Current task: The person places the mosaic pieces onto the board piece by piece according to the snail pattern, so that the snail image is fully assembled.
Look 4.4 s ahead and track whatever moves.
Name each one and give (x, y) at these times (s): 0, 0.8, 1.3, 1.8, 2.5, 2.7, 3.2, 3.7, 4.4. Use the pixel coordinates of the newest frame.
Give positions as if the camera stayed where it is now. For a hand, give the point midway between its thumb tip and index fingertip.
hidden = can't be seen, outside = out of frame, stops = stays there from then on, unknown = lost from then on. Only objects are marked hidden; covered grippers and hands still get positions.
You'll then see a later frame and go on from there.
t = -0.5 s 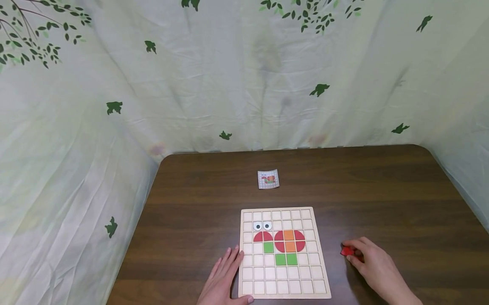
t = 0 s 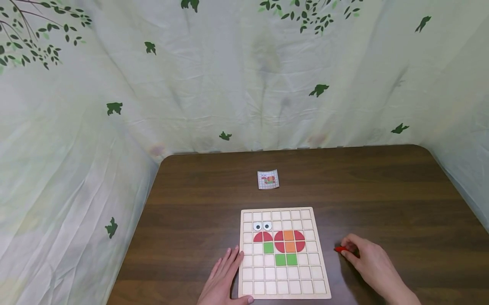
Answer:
red quarter-circle mosaic piece: (341, 249) (310, 254) (303, 258) stops
red quarter-circle mosaic piece: hidden (357, 261) (357, 261) (357, 261) (357, 261) (357, 261) (357, 260) (356, 260) (336, 257)
right hand: (333, 251) (301, 256) (294, 255) (294, 257) (293, 260) (297, 259) (330, 253) (344, 262) (325, 261)

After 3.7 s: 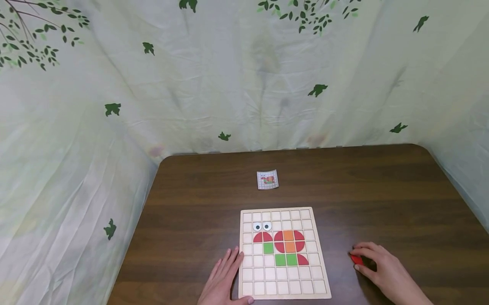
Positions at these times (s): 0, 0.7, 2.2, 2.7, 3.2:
red quarter-circle mosaic piece: (356, 259) (336, 256) (271, 258) stops
right hand: (344, 262) (325, 260) (262, 258) stops

